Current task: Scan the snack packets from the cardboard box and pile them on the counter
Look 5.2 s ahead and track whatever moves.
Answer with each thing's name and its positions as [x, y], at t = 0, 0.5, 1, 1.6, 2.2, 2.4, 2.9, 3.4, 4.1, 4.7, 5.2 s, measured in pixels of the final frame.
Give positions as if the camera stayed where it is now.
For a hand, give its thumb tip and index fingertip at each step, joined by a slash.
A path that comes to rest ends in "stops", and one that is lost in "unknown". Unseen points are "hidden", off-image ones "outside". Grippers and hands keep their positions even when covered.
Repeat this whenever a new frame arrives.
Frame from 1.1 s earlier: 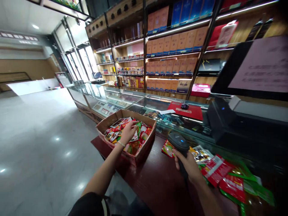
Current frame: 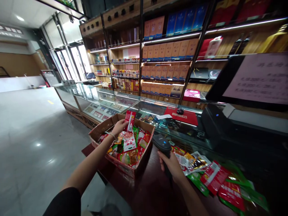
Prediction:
black handheld barcode scanner: [163, 148] [184, 156] [194, 162] [243, 188] [217, 168] [193, 155] [148, 139] [154, 141] [200, 157] [238, 191] [231, 186]
red snack packet with white stripe: [130, 121] [157, 128] [162, 134] [196, 158] [200, 165] [202, 167] [202, 167] [202, 167] [202, 167] hidden hidden
white snack packet with dark window: [129, 141] [129, 141] [129, 141] [129, 141] [129, 141] [129, 141] [129, 138] [130, 134] [167, 137] [191, 156] [189, 163]
left hand: [129, 122]/[130, 123] [157, 132]/[156, 130] [162, 139]/[162, 136] [196, 158]/[194, 155] [181, 147]/[182, 144] [153, 137]/[155, 135] [131, 148]/[132, 136] [127, 137]/[130, 134] [155, 137]/[153, 135] [179, 153]/[176, 151] [178, 156]/[175, 147]
right hand: [157, 151]/[161, 156] [179, 160]/[180, 160] [189, 166]/[189, 171] [237, 188]/[237, 192] [211, 171]/[210, 175] [187, 157]/[188, 161] [143, 143]/[145, 143] [150, 146]/[153, 147] [195, 163]/[196, 164] [233, 195]/[234, 201] [225, 189]/[226, 191]

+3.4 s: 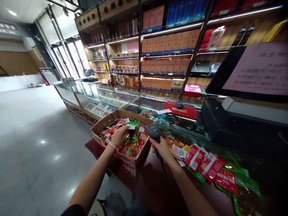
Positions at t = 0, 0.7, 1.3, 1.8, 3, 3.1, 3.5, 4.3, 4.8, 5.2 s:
black handheld barcode scanner: [154, 134] [198, 147] [232, 176] [225, 172] [137, 128] [137, 128] [138, 128] [163, 130] [206, 153] [220, 166]
white snack packet with dark window: [130, 128] [165, 129] [188, 147] [187, 154] stops
white snack packet with dark window: hidden hidden hidden hidden hidden hidden [116, 126] [131, 119] [167, 127] [175, 140]
left hand: [128, 131]/[131, 128] [154, 130]/[153, 128] [177, 144]/[175, 143] [177, 147]/[175, 140] [114, 123]/[114, 119] [117, 123]/[117, 120] [119, 127]/[119, 126] [134, 119]/[134, 120] [170, 123]/[177, 127] [178, 143]/[174, 140]
right hand: [150, 138]/[152, 139] [192, 152]/[193, 154] [227, 180]/[228, 185] [219, 175]/[221, 177] [134, 133]/[137, 133] [134, 133]/[137, 133] [135, 132]/[138, 135] [159, 135]/[158, 136] [199, 155]/[196, 157] [213, 168]/[213, 173]

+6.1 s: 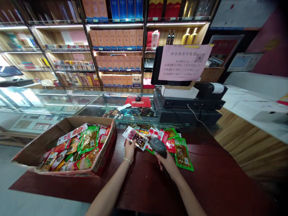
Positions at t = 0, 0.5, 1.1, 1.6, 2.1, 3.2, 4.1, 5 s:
black handheld barcode scanner: [158, 148] [163, 144] [118, 134] [106, 135] [110, 135] [160, 140] [159, 148] [155, 137]
white snack packet with dark window: [135, 138] [144, 137] [143, 141] stops
green-edged snack packet: [89, 139] [89, 139] [89, 139] [89, 139] [90, 140] [133, 135] [135, 136] [147, 133]
left hand: [137, 139]/[134, 137] [144, 141]/[144, 139] [86, 138]/[88, 135] [92, 139]/[85, 142] [89, 140]/[82, 142] [135, 138]/[131, 138] [136, 139]/[133, 139] [127, 135]/[129, 132]
right hand: [156, 152]/[158, 151] [159, 148]/[161, 150] [114, 139]/[118, 140] [102, 140]/[107, 141] [107, 141]/[110, 141] [156, 143]/[158, 145] [156, 151]/[158, 154] [150, 142]/[150, 145]

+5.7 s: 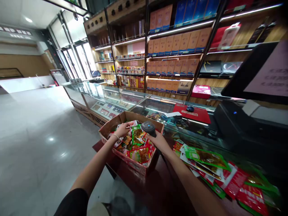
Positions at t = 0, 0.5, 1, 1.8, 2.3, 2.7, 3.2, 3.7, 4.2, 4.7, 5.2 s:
black handheld barcode scanner: [149, 130] [149, 131] [156, 131] [255, 187] [259, 208] [271, 213] [259, 200] [194, 154] [154, 134] stops
white snack packet with dark window: [130, 124] [132, 125] [133, 117] [206, 160] [204, 174] [206, 161] [204, 167] [201, 169] stops
left hand: [129, 129]/[130, 126] [129, 130]/[132, 126] [134, 117]/[131, 117] [203, 164]/[201, 152] [203, 173]/[204, 169] [208, 163]/[202, 153] [202, 164]/[200, 152] [161, 137]/[163, 133] [130, 134]/[130, 131] [139, 136]/[133, 136] [136, 134]/[134, 134]
right hand: [146, 135]/[149, 135] [147, 135]/[149, 136] [153, 135]/[156, 137] [244, 187]/[242, 194] [252, 212]/outside [263, 214]/outside [251, 201]/[250, 206] [188, 158]/[190, 164] [150, 138]/[153, 140] stops

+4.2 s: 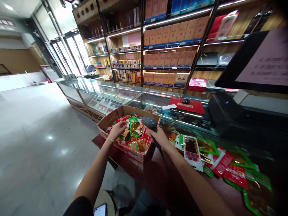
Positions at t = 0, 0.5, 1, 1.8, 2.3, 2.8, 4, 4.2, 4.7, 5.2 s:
black handheld barcode scanner: [151, 125] [148, 124] [149, 124] [201, 143] [229, 163] [223, 167] [197, 136] [180, 135] [182, 136] [190, 134]
green-edged snack packet: [135, 128] [135, 128] [136, 125] [159, 114] [182, 137] [178, 139] stops
small red-orange snack packet: hidden hidden hidden hidden hidden hidden hidden hidden [152, 130] [153, 114]
left hand: [127, 126]/[128, 123] [137, 128]/[131, 129] [134, 127]/[131, 127] [162, 119]/[159, 117] [188, 141]/[183, 137] [183, 144]/[180, 143] [161, 121]/[162, 116] [148, 122]/[149, 121] [150, 133]/[149, 131] [145, 110]/[142, 108]
right hand: [147, 129]/[150, 130] [145, 128]/[148, 129] [146, 128]/[149, 129] [194, 147]/[195, 153] [225, 166]/[223, 165] [217, 169]/[217, 177] [191, 138]/[189, 139] [175, 138]/[175, 137] [177, 138]/[177, 140] [187, 136]/[185, 139]

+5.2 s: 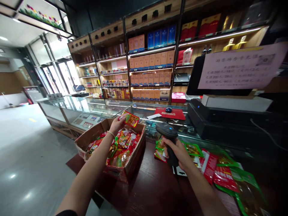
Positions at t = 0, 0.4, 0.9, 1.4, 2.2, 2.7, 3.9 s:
black handheld barcode scanner: [167, 135] [168, 137] [178, 134] [228, 133] [178, 133] [157, 140] [163, 137]
small red-orange snack packet: [131, 119] [136, 118] [145, 119] [202, 153] [193, 151] [186, 150] [186, 150]
slim red snack packet: hidden hidden hidden hidden hidden [137, 138] [130, 121]
left hand: [126, 118]/[125, 117] [132, 120]/[130, 118] [139, 121]/[136, 120] [184, 149]/[185, 148] [137, 126]/[138, 125] [138, 143]/[135, 142] [131, 124]/[132, 124]
right hand: [164, 137]/[164, 141] [164, 140]/[168, 141] [175, 137]/[178, 140] [221, 133]/[224, 139] [172, 138]/[174, 141] [153, 144]/[157, 148] [158, 140]/[162, 145]

